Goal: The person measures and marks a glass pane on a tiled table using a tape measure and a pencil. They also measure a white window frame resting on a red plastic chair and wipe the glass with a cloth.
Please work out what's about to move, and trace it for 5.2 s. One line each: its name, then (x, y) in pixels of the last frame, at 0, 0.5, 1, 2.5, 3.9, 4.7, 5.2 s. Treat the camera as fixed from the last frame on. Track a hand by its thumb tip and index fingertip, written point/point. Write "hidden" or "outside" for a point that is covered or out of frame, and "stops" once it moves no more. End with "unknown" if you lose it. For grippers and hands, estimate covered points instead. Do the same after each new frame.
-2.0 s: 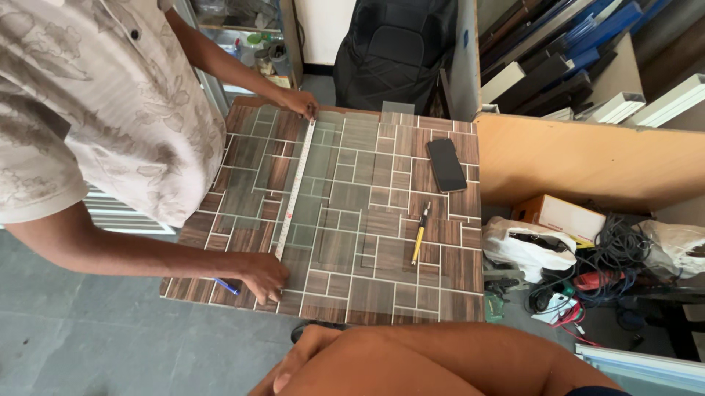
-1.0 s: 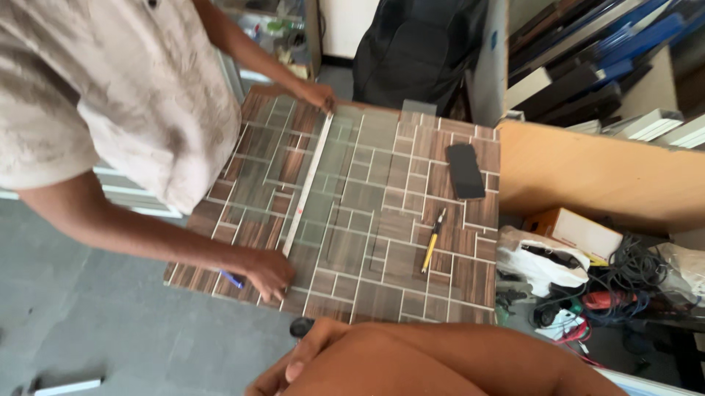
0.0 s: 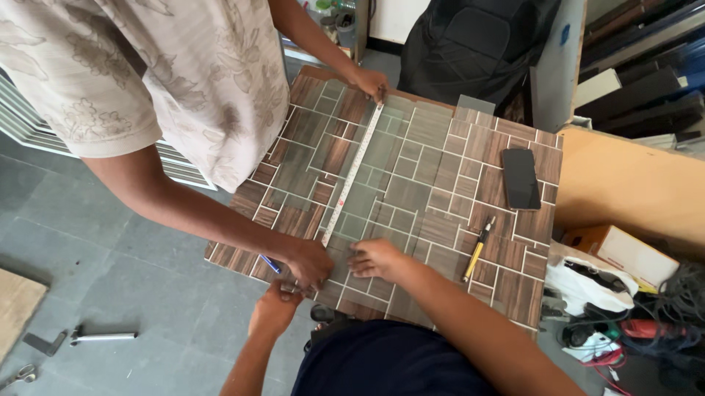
frosted glass strip: (402, 300) (399, 309) (402, 310) (431, 199) (450, 201) stops
left hand: (301, 297)/(291, 288) (307, 289)/(300, 275) (316, 301)/(303, 294) (414, 275)/(409, 267) (280, 326)/(282, 329) (284, 261)/(280, 257) (322, 267)/(329, 267)
right hand: (351, 245)/(347, 249) (385, 324)/(387, 278) (398, 335)/(390, 303) (450, 186)/(434, 167) (325, 215)/(376, 208) (328, 238)/(368, 239) (323, 241)/(324, 251)

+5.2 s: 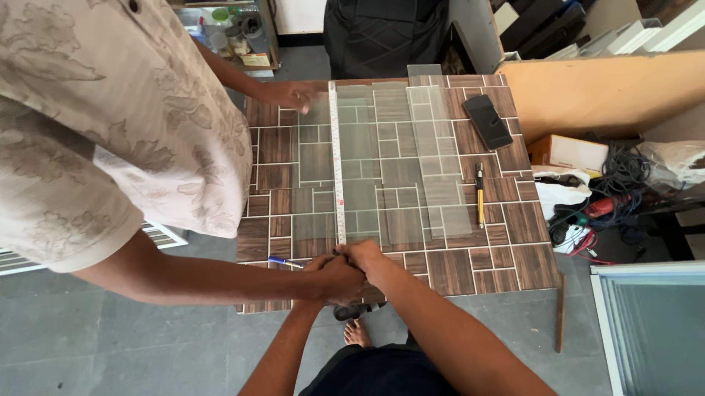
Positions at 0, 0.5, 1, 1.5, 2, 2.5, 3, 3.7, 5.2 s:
blue tape measure: (338, 176) (403, 182) (447, 213) (458, 239) (413, 263) (533, 281) (575, 270) (599, 283) (456, 274)
greenish glass strip: (358, 171) (358, 171) (359, 163) (361, 163) (376, 165) (423, 219) (457, 277) (455, 269) (449, 269)
left hand: (345, 267)/(349, 265) (334, 257)/(333, 245) (376, 222)/(335, 200) (379, 211)/(331, 186) (406, 214)/(351, 197) (403, 231)/(402, 234) (457, 301)/(454, 300) (456, 285)/(454, 310) (379, 272)/(370, 274)
right hand: (335, 243)/(339, 252) (359, 253)/(354, 260) (433, 235)/(424, 239) (440, 248)/(438, 257) (394, 233)/(389, 235) (496, 265)/(489, 263) (530, 260)/(537, 265) (568, 263)/(564, 267) (496, 271)/(492, 266)

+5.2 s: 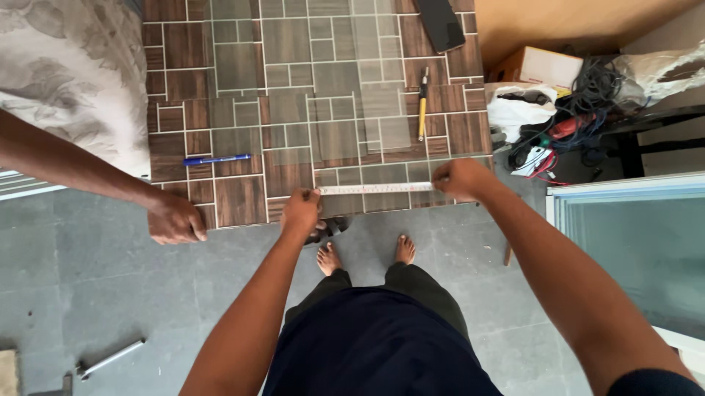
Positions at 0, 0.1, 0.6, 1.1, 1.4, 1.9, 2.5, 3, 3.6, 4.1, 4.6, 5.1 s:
blue tape measure: (391, 188) (390, 182) (389, 176) (399, 180) (386, 173) (367, 178) (364, 177) (359, 178) (359, 179) (364, 179) stops
greenish glass strip: (391, 187) (391, 187) (397, 183) (400, 186) (393, 181) (369, 186) stops
left hand: (317, 190)/(311, 194) (318, 185)/(310, 190) (359, 184)/(336, 168) (382, 192)/(372, 167) (349, 188)/(339, 162) (338, 192)/(327, 166) (298, 195)/(267, 180) (268, 182)/(254, 187) (268, 186)/(259, 191) stops
right hand: (437, 186)/(436, 182) (435, 180)/(433, 176) (430, 172)/(422, 170) (469, 172)/(462, 169) (470, 161)/(466, 159) (449, 167)/(445, 164) (447, 167)/(444, 163) (446, 167)/(444, 162) (448, 167)/(445, 163) (455, 166)/(452, 163) stops

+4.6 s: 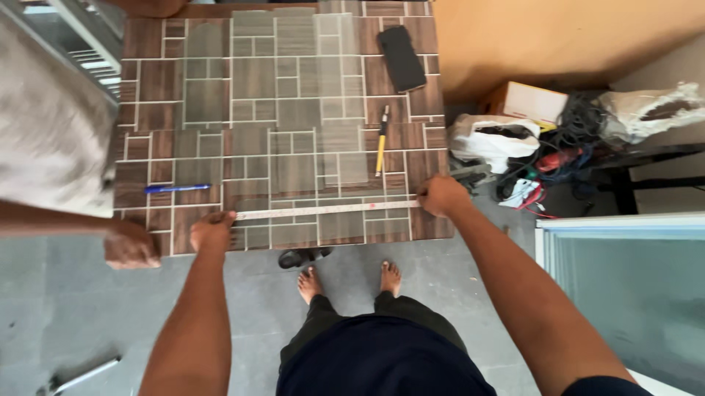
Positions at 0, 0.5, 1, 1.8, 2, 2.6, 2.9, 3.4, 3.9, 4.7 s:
blue tape measure: (331, 209) (330, 209) (328, 209) (332, 232) (330, 273) (332, 254) (393, 216) (420, 214) (396, 230) (393, 195)
greenish glass strip: (324, 221) (324, 221) (324, 221) (324, 221) (324, 221) (324, 221) (324, 221) (319, 213) (275, 247) (132, 127)
left hand: (235, 213)/(227, 214) (234, 213)/(227, 214) (233, 211)/(227, 211) (232, 308)/(220, 319) (271, 389)/outside (255, 315)/(245, 315) (339, 222)/(327, 216) (267, 214)/(266, 233) (228, 274)/(233, 270) (157, 135)/(152, 160)
right hand: (421, 200)/(419, 196) (420, 201)/(419, 196) (420, 200)/(418, 196) (384, 185)/(382, 175) (355, 220)/(354, 214) (365, 229)/(362, 224) (383, 214)/(384, 211) (409, 192)/(416, 191) (384, 209)/(385, 211) (388, 171)/(387, 174)

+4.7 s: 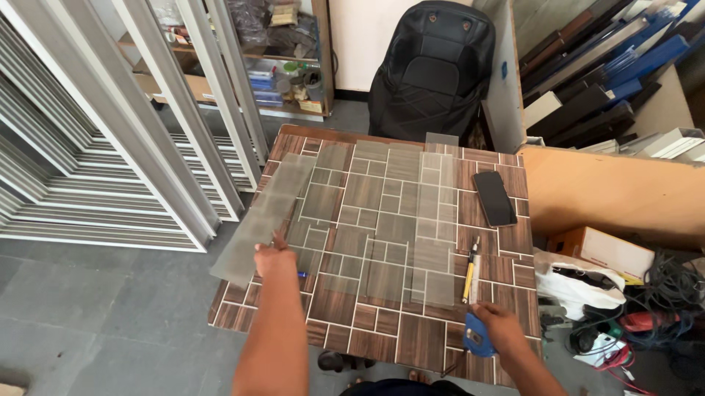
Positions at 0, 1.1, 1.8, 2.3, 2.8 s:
blue tape measure: (477, 334) (472, 299) (320, 312) outside (350, 316)
greenish glass strip: (262, 220) (301, 219) (288, 250) stops
left hand: (277, 229)/(262, 247) (306, 234)/(320, 223) outside outside outside
right hand: (476, 307)/(472, 309) (467, 273)/(463, 276) (295, 306)/(298, 315) outside (334, 299)/(336, 306)

